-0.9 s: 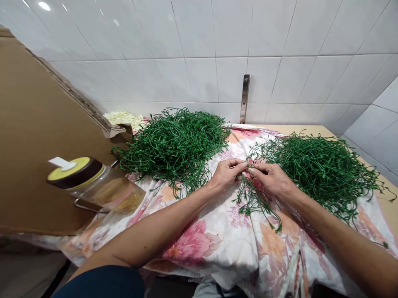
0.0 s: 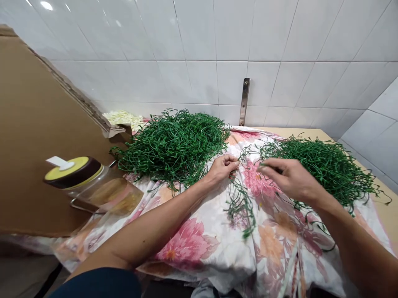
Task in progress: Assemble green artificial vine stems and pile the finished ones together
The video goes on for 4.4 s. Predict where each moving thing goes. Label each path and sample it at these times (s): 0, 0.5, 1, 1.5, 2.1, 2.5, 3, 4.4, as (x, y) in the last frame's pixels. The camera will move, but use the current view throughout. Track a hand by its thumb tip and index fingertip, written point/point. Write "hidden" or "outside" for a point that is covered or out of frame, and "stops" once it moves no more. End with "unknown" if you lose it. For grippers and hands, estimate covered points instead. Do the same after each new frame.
small bunch of green artificial stems: (239, 201) (252, 199) (253, 203) (250, 202) stops
single green artificial vine stem: (260, 166) (334, 143) hidden hidden hidden hidden hidden hidden
single green artificial vine stem: hidden hidden hidden (253, 171) (252, 168) (243, 159) (248, 163) (248, 165)
left hand: (245, 163)/(239, 164) (250, 165)/(243, 166) (253, 173)/(251, 173) (255, 173)/(249, 172) (257, 176)/(249, 180) (249, 163)/(242, 169) (252, 167)/(247, 174) (254, 167)/(245, 176)
right hand: (260, 170)/(259, 175) (324, 142)/(328, 129) (265, 163)/(263, 155) (258, 166)/(257, 170) (266, 158)/(265, 149) (276, 163)/(271, 155) (251, 174)/(250, 173) (252, 175)/(249, 174)

